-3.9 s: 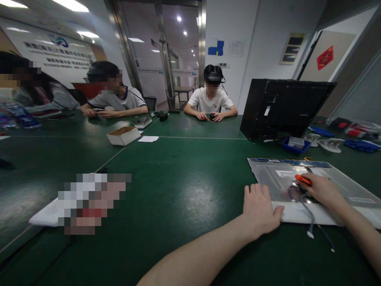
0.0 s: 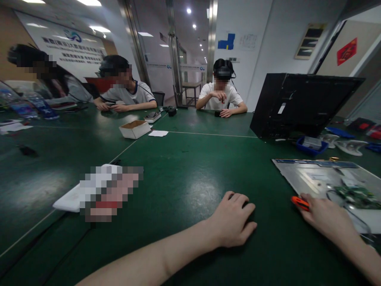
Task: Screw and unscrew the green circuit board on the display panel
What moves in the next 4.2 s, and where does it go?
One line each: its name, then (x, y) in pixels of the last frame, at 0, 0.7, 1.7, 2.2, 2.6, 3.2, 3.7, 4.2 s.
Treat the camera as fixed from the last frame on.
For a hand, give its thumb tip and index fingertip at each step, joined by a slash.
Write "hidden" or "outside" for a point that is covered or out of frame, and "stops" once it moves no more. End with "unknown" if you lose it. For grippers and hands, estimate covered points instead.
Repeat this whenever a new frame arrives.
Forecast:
silver display panel: (339, 195) (262, 218) (216, 219) stops
orange and black screwdriver: (301, 204) (195, 280) (254, 195) (254, 194) (252, 193) (220, 187) (219, 185) (262, 209)
left hand: (258, 226)/(256, 209) (225, 184)/(224, 177) (190, 182)/(194, 177) (189, 200)/(189, 196) (194, 190)/(193, 193) (194, 209)/(190, 210) (194, 235)/(195, 232) (201, 208)/(197, 212)
right hand: (302, 203)/(301, 198) (195, 274)/(185, 237) (252, 198)/(247, 198) (254, 196)/(246, 194) (253, 196)/(245, 196) (222, 190)/(217, 189) (220, 188)/(214, 186) (258, 220)/(255, 217)

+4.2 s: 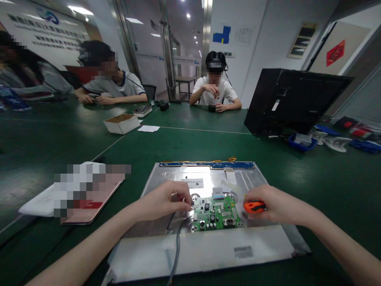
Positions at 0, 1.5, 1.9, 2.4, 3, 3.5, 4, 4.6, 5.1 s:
green circuit board: (216, 214) (208, 214) (214, 196) (214, 190) (215, 214) (211, 215) (211, 215) (221, 221) (221, 221)
orange and black screwdriver: (255, 207) (220, 218) (231, 198) (229, 184) (234, 202) (223, 222) (222, 218) (258, 173) (250, 184)
left hand: (192, 208)/(188, 212) (189, 187)/(192, 184) (188, 187)/(191, 183) (188, 187)/(192, 183) stops
right hand: (250, 218)/(247, 215) (217, 233)/(208, 205) (230, 193)/(224, 190) (223, 183)/(221, 180) (221, 211)/(220, 198) (218, 236)/(204, 202) (216, 236)/(204, 204) (256, 159)/(241, 170) (248, 167)/(234, 184)

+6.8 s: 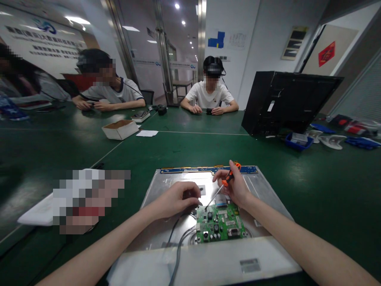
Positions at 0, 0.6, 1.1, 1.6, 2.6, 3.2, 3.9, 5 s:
orange and black screwdriver: (228, 179) (228, 178) (228, 179) (227, 179) hidden (222, 183) (223, 183) (214, 184)
small dark screw: (199, 202) (201, 203) (201, 204) (201, 208) (201, 208) (196, 211) (196, 208) hidden
left hand: (201, 202)/(199, 202) (201, 204)/(199, 202) (201, 206)/(201, 202) (200, 212)/(203, 207) (200, 210)/(202, 209) (200, 210)/(199, 212) (200, 210)/(199, 210) (198, 210)/(199, 209)

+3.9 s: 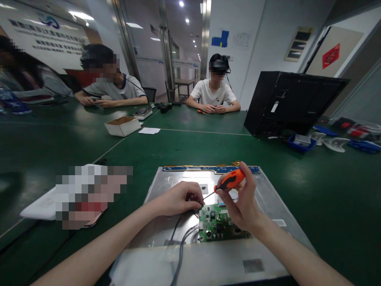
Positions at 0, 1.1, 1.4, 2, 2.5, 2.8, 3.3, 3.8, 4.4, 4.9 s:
orange and black screwdriver: (229, 182) (220, 182) (217, 184) stops
right hand: (221, 192)/(241, 165) (215, 195)/(227, 169) (214, 196)/(223, 170) (212, 197)/(219, 171) (213, 197)/(220, 172) stops

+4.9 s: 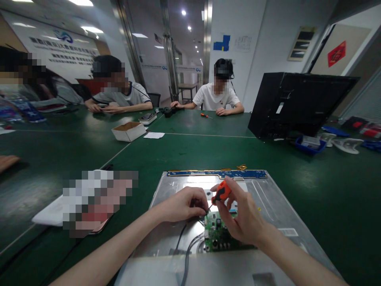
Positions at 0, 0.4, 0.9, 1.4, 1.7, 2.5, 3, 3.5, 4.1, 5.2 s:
right hand: (222, 204)/(225, 179) (219, 204)/(224, 179) (218, 203)/(222, 179) (217, 203)/(221, 177) (216, 203)/(220, 177) (221, 199)/(228, 172) (221, 201)/(226, 176) (219, 203)/(224, 178) stops

